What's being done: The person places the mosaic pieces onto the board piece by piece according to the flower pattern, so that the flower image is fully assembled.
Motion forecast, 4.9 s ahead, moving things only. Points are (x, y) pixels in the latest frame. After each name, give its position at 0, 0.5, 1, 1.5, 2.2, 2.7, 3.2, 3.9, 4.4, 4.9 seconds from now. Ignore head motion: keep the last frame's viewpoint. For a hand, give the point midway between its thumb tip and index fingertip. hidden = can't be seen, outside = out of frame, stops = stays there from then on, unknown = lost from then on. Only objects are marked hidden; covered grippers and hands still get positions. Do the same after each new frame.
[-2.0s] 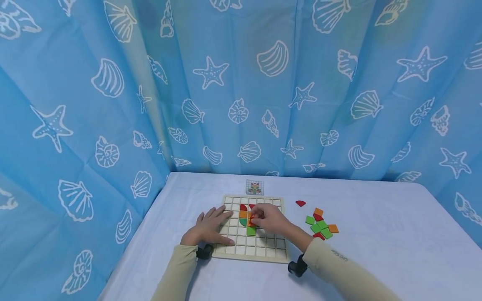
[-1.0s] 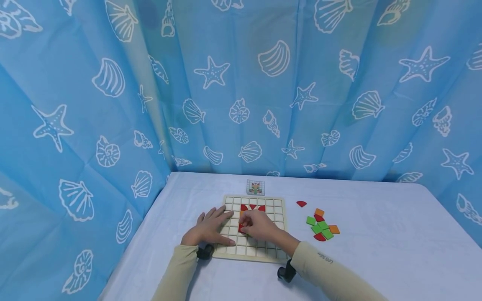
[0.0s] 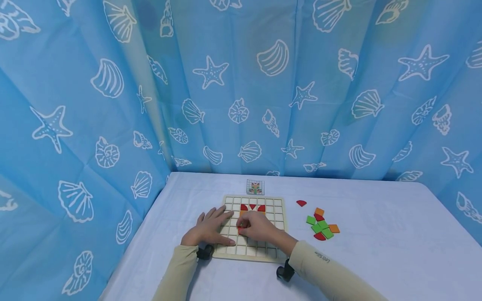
right hand: (242, 226) (243, 227) (244, 221) (265, 210) (290, 204) (302, 207) (310, 215) (308, 217) (308, 216) (306, 210)

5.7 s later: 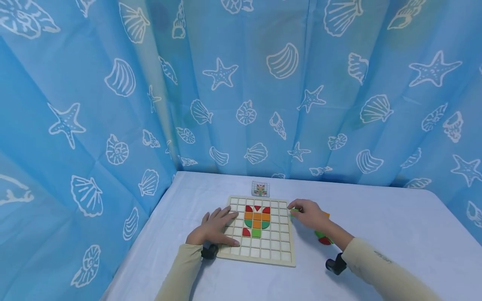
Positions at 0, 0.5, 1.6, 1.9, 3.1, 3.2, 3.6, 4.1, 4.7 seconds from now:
green square tile: (294, 212) (275, 210) (239, 225) (239, 226) (237, 231) stops
right hand: (291, 207) (273, 205) (241, 221) (242, 223) (241, 226) (241, 226) (241, 226) (248, 220) (278, 220)

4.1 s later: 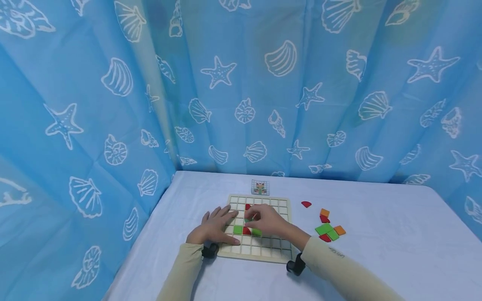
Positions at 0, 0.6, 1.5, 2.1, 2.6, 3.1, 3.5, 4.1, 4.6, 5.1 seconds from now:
red quarter-circle tile: (307, 204) (307, 204) (307, 204) (307, 204) (307, 204) (307, 204) (306, 204) (302, 204) (297, 206) (288, 213)
right hand: (248, 219) (278, 218) (311, 211) (326, 216) (324, 218) (313, 203) (304, 202) (299, 206) (292, 205) (284, 211)

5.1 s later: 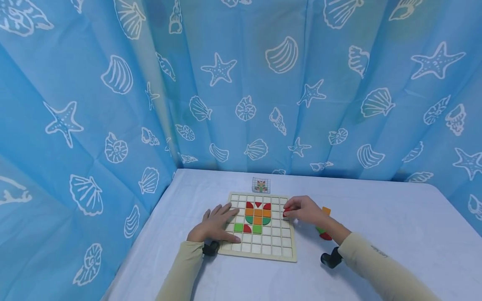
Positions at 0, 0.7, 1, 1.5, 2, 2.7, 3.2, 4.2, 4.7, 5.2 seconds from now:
red quarter-circle tile: (288, 211) (272, 221) (269, 226) (267, 229) stops
right hand: (285, 209) (274, 217) (271, 220) (270, 223) (269, 226) (270, 226) (270, 226) (286, 213) (313, 222) (323, 233)

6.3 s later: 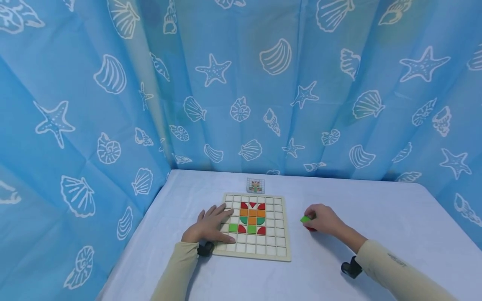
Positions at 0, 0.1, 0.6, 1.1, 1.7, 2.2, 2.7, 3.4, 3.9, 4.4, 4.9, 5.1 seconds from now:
green square tile: (306, 220) (305, 219) (302, 216) (301, 213) (294, 209) (281, 215) (274, 224) (270, 231) stops
right hand: (305, 218) (304, 218) (301, 214) (300, 211) (291, 206) (280, 210) (275, 217) (272, 227) (272, 226) (272, 226) (285, 224) (293, 221)

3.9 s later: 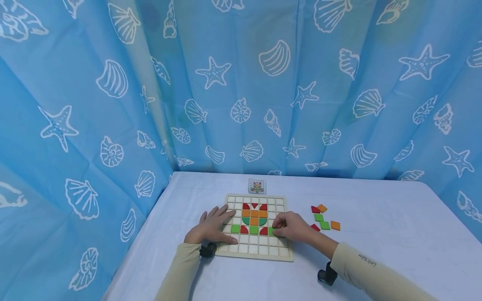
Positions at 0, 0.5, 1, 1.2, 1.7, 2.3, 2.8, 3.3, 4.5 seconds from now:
green square tile: (325, 226) (325, 226) (325, 226) (325, 226) (325, 226) (325, 226) (324, 224) (325, 223) (318, 205)
right hand: (274, 227) (274, 226) (287, 224) (295, 221) (316, 218) (322, 223) (321, 222) (321, 223) (315, 205)

